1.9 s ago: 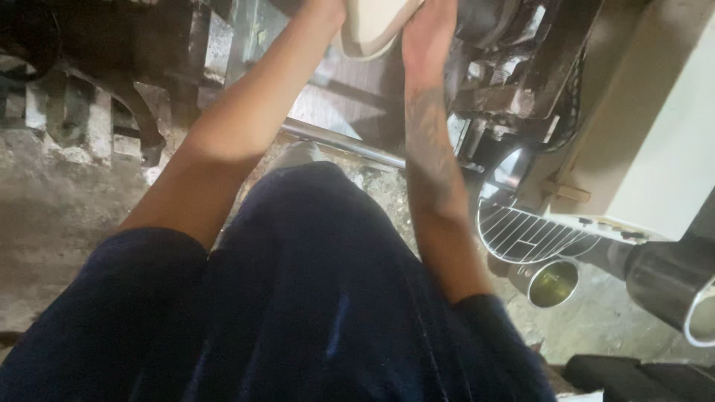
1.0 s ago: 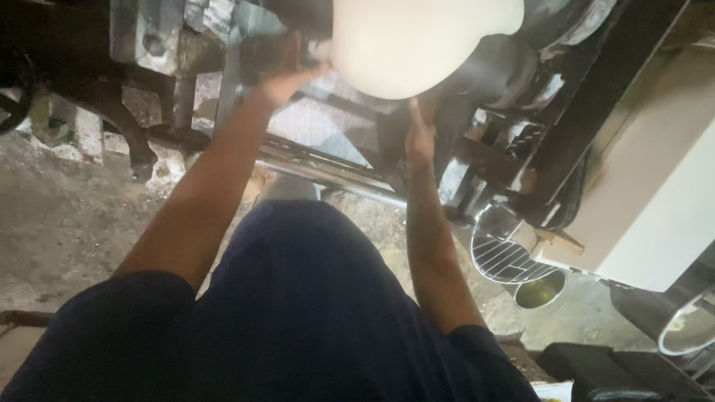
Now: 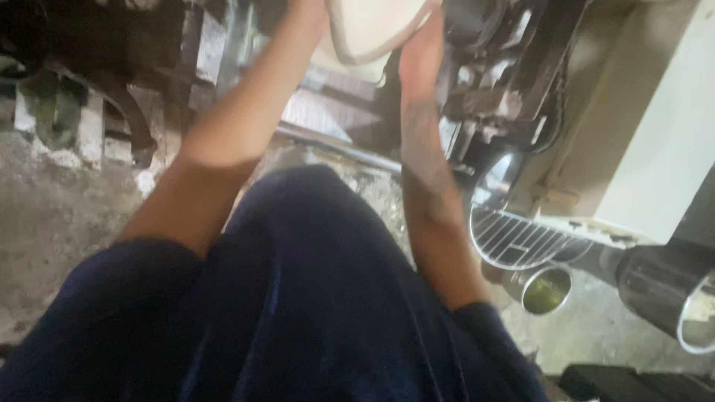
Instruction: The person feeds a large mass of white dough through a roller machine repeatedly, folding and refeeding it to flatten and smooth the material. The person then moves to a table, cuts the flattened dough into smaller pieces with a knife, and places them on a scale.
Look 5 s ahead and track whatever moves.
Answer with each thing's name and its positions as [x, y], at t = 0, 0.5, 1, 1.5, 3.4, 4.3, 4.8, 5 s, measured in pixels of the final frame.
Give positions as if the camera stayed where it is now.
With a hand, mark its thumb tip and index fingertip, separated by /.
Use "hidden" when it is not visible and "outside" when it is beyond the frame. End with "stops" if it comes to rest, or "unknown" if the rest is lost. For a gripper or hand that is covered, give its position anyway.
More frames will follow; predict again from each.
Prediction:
large mass of white dough: [374, 15] [361, 19] [377, 3] [369, 10] [385, 20] outside outside outside

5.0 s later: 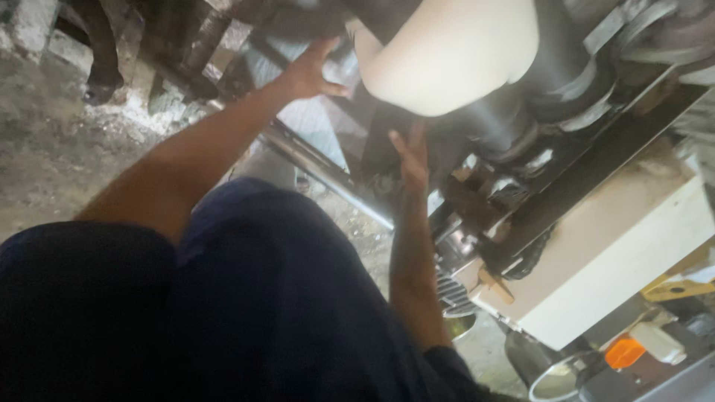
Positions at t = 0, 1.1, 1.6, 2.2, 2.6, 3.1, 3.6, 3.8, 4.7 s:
large mass of white dough: [452, 54] [369, 85] [378, 111] [418, 46] [436, 63] [422, 70] [429, 58] [432, 63] [417, 77]
left hand: [352, 86]/[349, 24] [385, 64]/[390, 47] [387, 150]/[398, 135] outside [400, 8]/[411, 18] [355, 40]/[358, 36] [401, 6]/[408, 16] [410, 12]/[416, 25] [388, 18]/[411, 43]
right hand: [401, 127]/[421, 108] [355, 125]/[374, 100] [368, 153]/[412, 149] [451, 3]/outside [417, 82]/[428, 68] [414, 118]/[412, 108] [410, 89]/[409, 79] [395, 112]/[395, 101] [463, 117]/[453, 86]

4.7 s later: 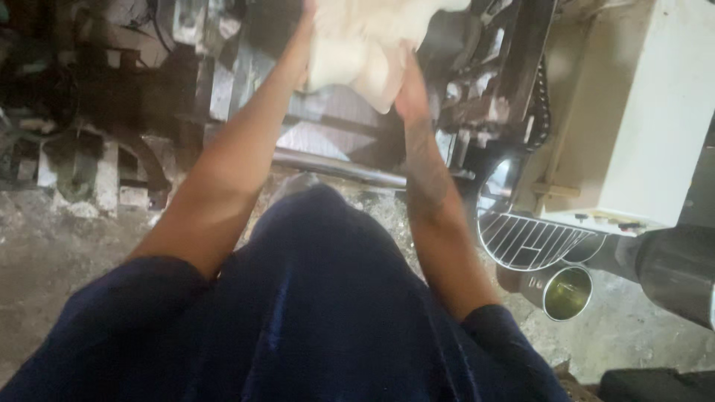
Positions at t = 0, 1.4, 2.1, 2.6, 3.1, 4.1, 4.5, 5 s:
large mass of white dough: [360, 45] [362, 46] [360, 31] [360, 15] [344, 48] [354, 49] [363, 35] [369, 26]
left hand: [311, 8]/[340, 22] outside [328, 67]/[319, 52] [322, 4]/[339, 5] [282, 89]/[270, 67] outside/[320, 2] [294, 115]/[274, 111] [330, 52]/[331, 37]
right hand: [411, 49]/[393, 39] [409, 8]/outside [372, 91]/[375, 78] [420, 32]/[408, 5] [389, 103]/[389, 96] [410, 6]/outside [375, 151]/[377, 142] [362, 68]/[362, 56]

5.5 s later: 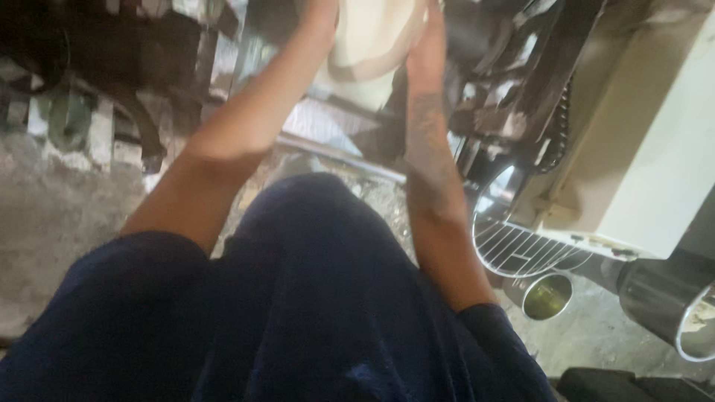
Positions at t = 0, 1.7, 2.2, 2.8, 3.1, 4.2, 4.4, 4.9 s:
large mass of white dough: [372, 42] [372, 41] [389, 13] [372, 43] [378, 36] [383, 42] [370, 48] [389, 10]
left hand: outside [307, 71]/[303, 61] [349, 52]/[349, 25] [325, 0]/outside [287, 126]/[280, 126] [333, 9]/[342, 8] [309, 52]/[312, 48] [343, 68]/[317, 38]
right hand: [438, 6]/outside [413, 147]/[420, 134] [366, 60]/[371, 50] [423, 32]/[420, 14] [396, 146]/[394, 138] unknown

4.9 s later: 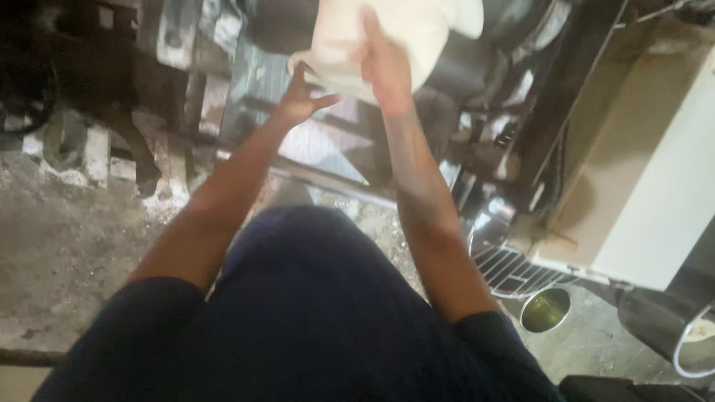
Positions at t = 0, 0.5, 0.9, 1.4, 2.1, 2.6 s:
large mass of white dough: [385, 42] [384, 40] [395, 53] [391, 34] [376, 60] [394, 53]
left hand: [337, 100]/[311, 68] [337, 23]/[336, 20] [301, 133]/[286, 121] [354, 83]/[353, 56] [336, 16]/[338, 12] [312, 117]/[294, 93]

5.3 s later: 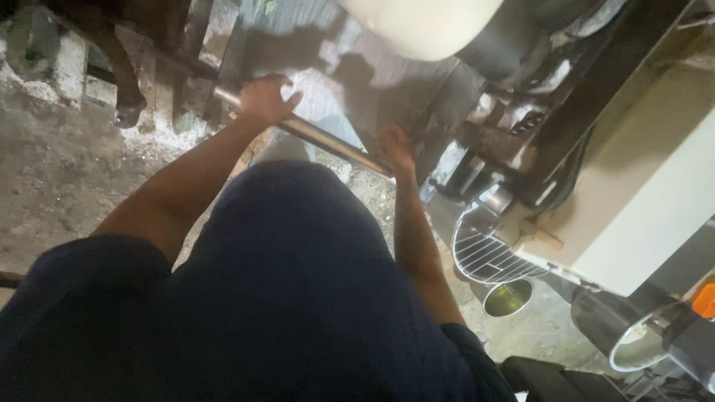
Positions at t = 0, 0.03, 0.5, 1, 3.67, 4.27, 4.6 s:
large mass of white dough: [422, 25] [422, 25] outside [393, 57] outside [429, 13] [432, 3]
left hand: [296, 98]/[286, 87] [303, 92]/[288, 78] [377, 6]/outside unknown
right hand: [382, 131]/[381, 127] [379, 126]/[380, 121] [410, 45]/[411, 25] [446, 60]/[444, 38] outside [390, 84]/[404, 72] [434, 58]/[436, 35]

